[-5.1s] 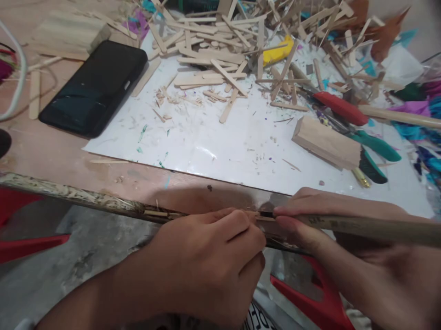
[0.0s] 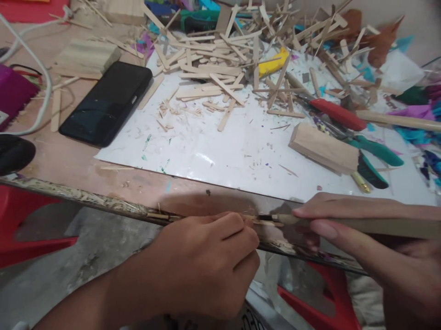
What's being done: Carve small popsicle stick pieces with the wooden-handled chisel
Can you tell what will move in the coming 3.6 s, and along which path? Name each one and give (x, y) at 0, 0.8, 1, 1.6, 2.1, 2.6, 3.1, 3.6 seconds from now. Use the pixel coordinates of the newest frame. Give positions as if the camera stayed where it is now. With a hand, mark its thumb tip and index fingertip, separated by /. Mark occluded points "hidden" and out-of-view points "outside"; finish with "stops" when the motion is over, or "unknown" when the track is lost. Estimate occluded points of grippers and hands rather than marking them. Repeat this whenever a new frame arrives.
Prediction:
wooden-handled chisel: hidden (332, 215) (337, 221) (349, 236) (347, 235) (348, 235) (347, 222) (343, 226)

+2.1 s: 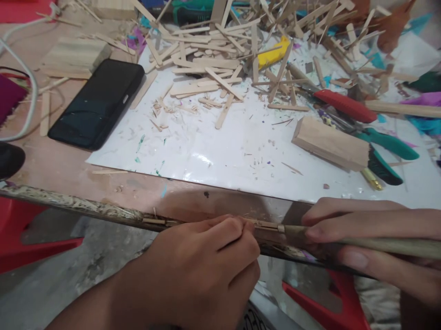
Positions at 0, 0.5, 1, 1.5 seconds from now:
wooden-handled chisel: (358, 240) (359, 240) (358, 227) (353, 231)
right hand: (314, 243)/(305, 212) (332, 248)/(314, 236) (329, 238)/(310, 228) (324, 241)/(310, 227)

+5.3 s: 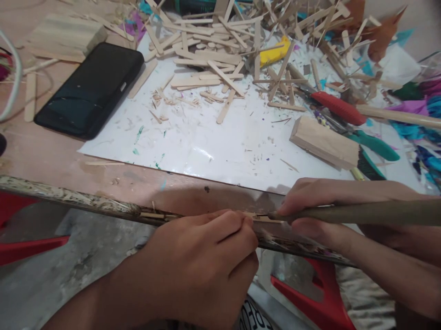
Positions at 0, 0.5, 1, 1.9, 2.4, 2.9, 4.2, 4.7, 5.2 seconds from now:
wooden-handled chisel: (348, 214) (348, 205) (348, 197) (344, 195) (339, 200) (301, 173) (387, 234) (392, 225) (384, 226)
popsicle stick: (255, 218) (257, 218) (256, 219) (257, 220) (256, 220) (257, 219) (260, 227) (264, 218) (263, 217)
left hand: (251, 254)/(251, 252) (250, 249)/(251, 246) (249, 251)/(252, 248) (251, 253)/(252, 249) (250, 246)/(253, 242) (250, 248)/(250, 246) unknown

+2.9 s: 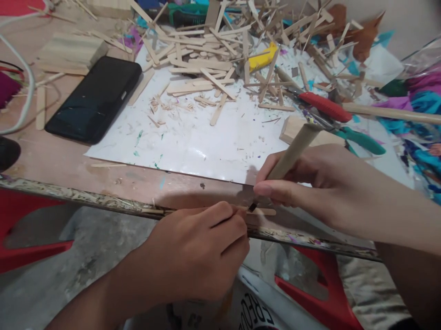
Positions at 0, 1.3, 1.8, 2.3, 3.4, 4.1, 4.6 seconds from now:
wooden-handled chisel: (283, 166) (360, 217) (364, 208) (356, 209) (318, 171) (316, 174) (275, 159)
right hand: (245, 190)/(258, 198) (296, 218)/(297, 227) (301, 207)/(300, 211) (288, 198)/(285, 201) (277, 185)/(270, 184) (263, 196)/(264, 206) (253, 184)/(252, 195)

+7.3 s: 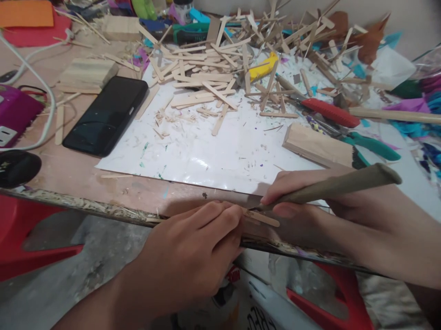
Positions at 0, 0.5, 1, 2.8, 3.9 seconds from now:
wooden-handled chisel: (320, 190) (309, 187) (312, 197) (277, 269) (300, 258)
right hand: (272, 203)/(269, 215) (258, 204)/(267, 216) (278, 211)/(268, 229) (274, 267)/(245, 249) (289, 265)/(272, 242)

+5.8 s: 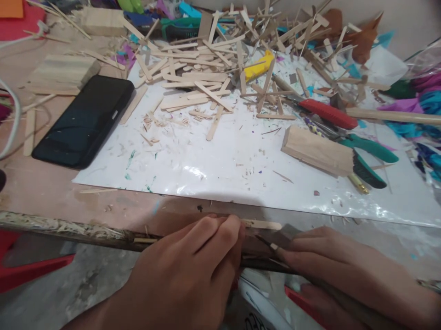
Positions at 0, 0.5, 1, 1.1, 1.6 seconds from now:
wooden-handled chisel: (331, 286) (328, 291) (339, 280) (342, 278) (334, 271)

